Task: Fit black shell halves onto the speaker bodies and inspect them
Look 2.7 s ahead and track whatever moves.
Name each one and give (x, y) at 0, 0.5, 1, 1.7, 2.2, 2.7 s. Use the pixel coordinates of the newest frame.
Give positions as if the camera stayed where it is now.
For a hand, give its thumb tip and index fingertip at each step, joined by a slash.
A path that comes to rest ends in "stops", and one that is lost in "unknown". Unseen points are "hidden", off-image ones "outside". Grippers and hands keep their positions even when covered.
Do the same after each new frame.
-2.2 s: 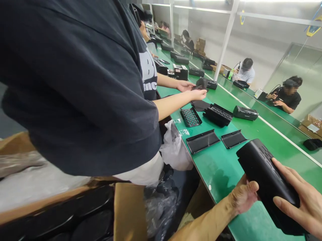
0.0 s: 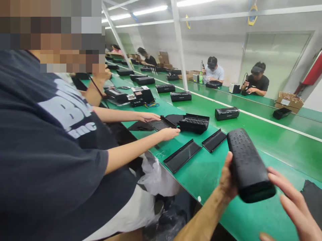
black perforated shell half: (241, 175) (261, 210) (267, 198) (267, 198) (256, 191) (261, 196)
black Merkury speaker body: (249, 165) (261, 195) (268, 183) (268, 182) (257, 178) (262, 188)
left hand: (231, 154)/(250, 154) (222, 163)/(244, 164) (244, 193)/(237, 155) (242, 191)/(235, 154) (237, 179)/(233, 152) (241, 170)/(238, 158)

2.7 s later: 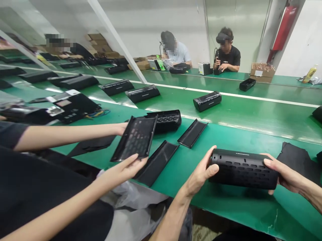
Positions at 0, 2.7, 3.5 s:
black perforated shell half: hidden (194, 143) (210, 177)
left hand: (217, 162)/(216, 146) (167, 182)/(191, 181) (199, 161)/(218, 163)
right hand: (261, 160)/(255, 156) (241, 127)/(242, 127) (218, 153)/(223, 154)

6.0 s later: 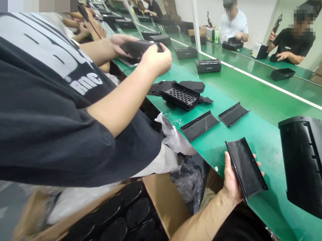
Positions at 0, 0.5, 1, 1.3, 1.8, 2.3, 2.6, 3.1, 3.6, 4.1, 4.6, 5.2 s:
black perforated shell half: (246, 167) (248, 172) (241, 175) (243, 176) (245, 166) (246, 157) (251, 146) hidden hidden hidden hidden hidden
black Merkury speaker body: hidden hidden (265, 166) (264, 165) (266, 159) (265, 154) (272, 149) (297, 165) (297, 161) (302, 161) (304, 158) (305, 160)
left hand: (225, 151)/(255, 157) (237, 148)/(270, 146) (234, 149)/(274, 149) (235, 148)/(273, 149) (240, 143)/(272, 144) (241, 140)/(271, 139) (240, 134)/(270, 131) (262, 168)/(262, 108) (273, 165)/(269, 119) (276, 167)/(270, 121) (273, 164)/(271, 123) (275, 168)/(273, 124)

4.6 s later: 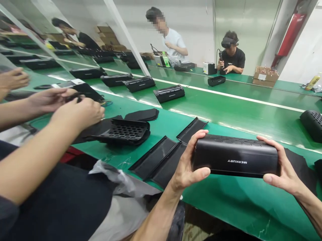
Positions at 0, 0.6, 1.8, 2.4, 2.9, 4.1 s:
left hand: (208, 175)/(204, 136) (208, 178)/(202, 138) (213, 162)/(207, 132) (217, 173)/(213, 146) (218, 171)/(214, 146) (219, 162)/(213, 141)
right hand: (265, 176)/(265, 141) (264, 177)/(266, 145) (260, 168)/(258, 137) (252, 176)/(251, 150) (251, 174)/(252, 150) (251, 164)/(251, 144)

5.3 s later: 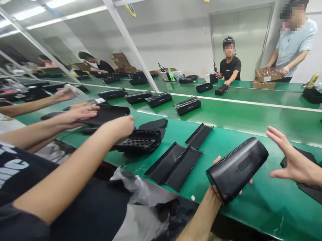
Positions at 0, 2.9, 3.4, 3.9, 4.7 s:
black Merkury speaker body: (237, 169) (271, 118) (269, 117) (266, 115) (266, 115)
black perforated shell half: (199, 136) (199, 136) (199, 136) (218, 137) (237, 183)
right hand: (266, 181)/(260, 141) (278, 115)/(279, 115) (216, 129)/(218, 131) (225, 125)/(226, 128) (243, 159)/(247, 163)

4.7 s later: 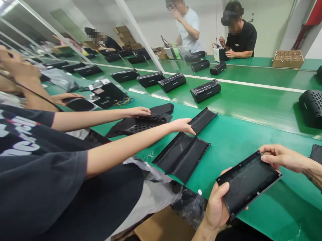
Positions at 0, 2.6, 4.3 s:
black perforated shell half: (249, 184) (169, 197) hidden
black Merkury speaker body: hidden (254, 106) (247, 171)
left hand: (227, 182)/(232, 164) (196, 172)/(223, 160) (220, 181)/(235, 145)
right hand: (258, 159)/(260, 161) (257, 104)/(254, 101) (265, 182)/(252, 143)

